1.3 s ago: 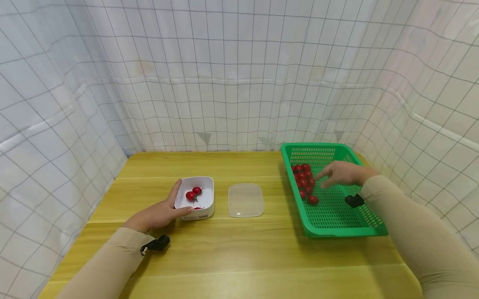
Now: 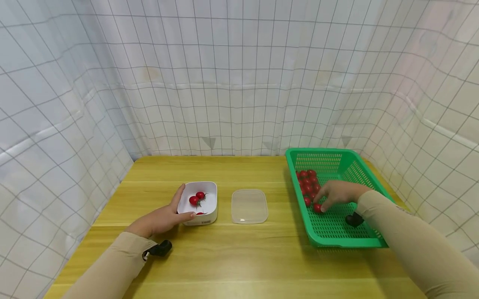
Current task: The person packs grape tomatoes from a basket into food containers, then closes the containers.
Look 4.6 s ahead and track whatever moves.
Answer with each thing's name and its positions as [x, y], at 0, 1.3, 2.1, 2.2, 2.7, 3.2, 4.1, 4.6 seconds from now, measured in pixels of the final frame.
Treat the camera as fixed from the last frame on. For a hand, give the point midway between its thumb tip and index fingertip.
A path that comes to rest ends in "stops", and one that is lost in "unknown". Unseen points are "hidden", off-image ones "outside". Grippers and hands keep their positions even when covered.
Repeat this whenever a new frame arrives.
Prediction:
red grape tomato: [318, 208] [319, 211] [319, 211] [319, 212] [319, 211] [321, 211] [305, 166] [267, 160]
right hand: [309, 208] [309, 212] [309, 213] [309, 213] [310, 212] [313, 211] [294, 169] [256, 162]

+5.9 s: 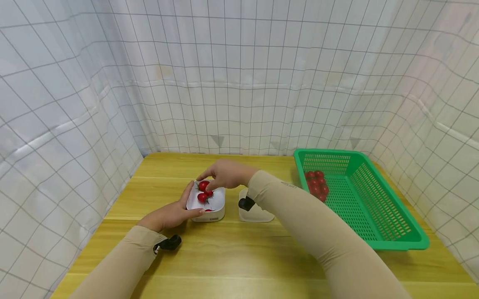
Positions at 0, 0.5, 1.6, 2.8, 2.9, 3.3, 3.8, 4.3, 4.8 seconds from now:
red grape tomato: [204, 186] [201, 204] stops
right hand: [195, 186] [213, 166] [320, 184] [315, 189] [315, 189] [315, 191] stops

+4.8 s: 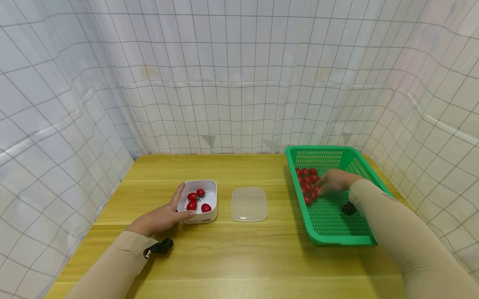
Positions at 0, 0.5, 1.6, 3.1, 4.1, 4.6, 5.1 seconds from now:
red grape tomato: [317, 189] [317, 189] [321, 177] [213, 176] [196, 189] [193, 192] [193, 199]
right hand: [309, 191] [308, 191] [313, 179] [205, 180] [189, 193] [185, 195] [183, 197]

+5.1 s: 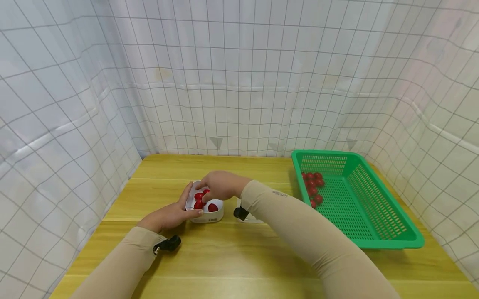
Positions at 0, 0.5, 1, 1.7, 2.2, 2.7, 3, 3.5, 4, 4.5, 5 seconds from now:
red grape tomato: [201, 199] [205, 210] stops
right hand: [192, 196] [205, 179] [276, 164] [308, 192] [304, 200] [303, 204] stops

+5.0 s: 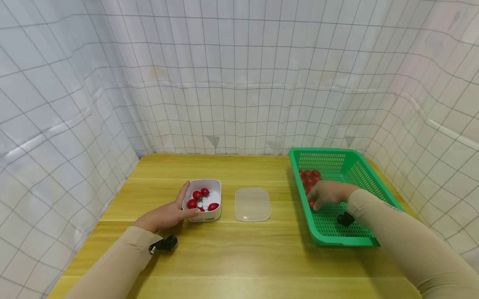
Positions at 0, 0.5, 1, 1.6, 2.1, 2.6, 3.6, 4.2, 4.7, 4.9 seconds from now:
red grape tomato: [311, 203] [313, 199] [302, 167] [227, 181] [204, 189] [200, 194] [206, 201] stops
right hand: [302, 205] [304, 200] [293, 171] [219, 185] [195, 193] [192, 196] [196, 178] [264, 162] [303, 182] [307, 190]

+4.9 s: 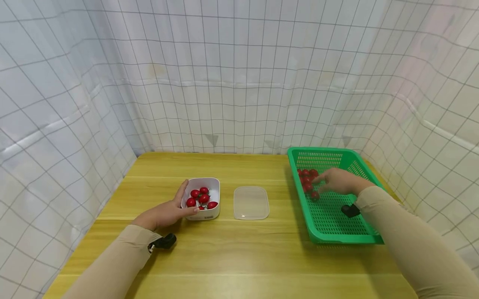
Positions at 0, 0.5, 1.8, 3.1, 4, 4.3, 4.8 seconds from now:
right hand: [305, 189] [306, 195] [306, 203] stops

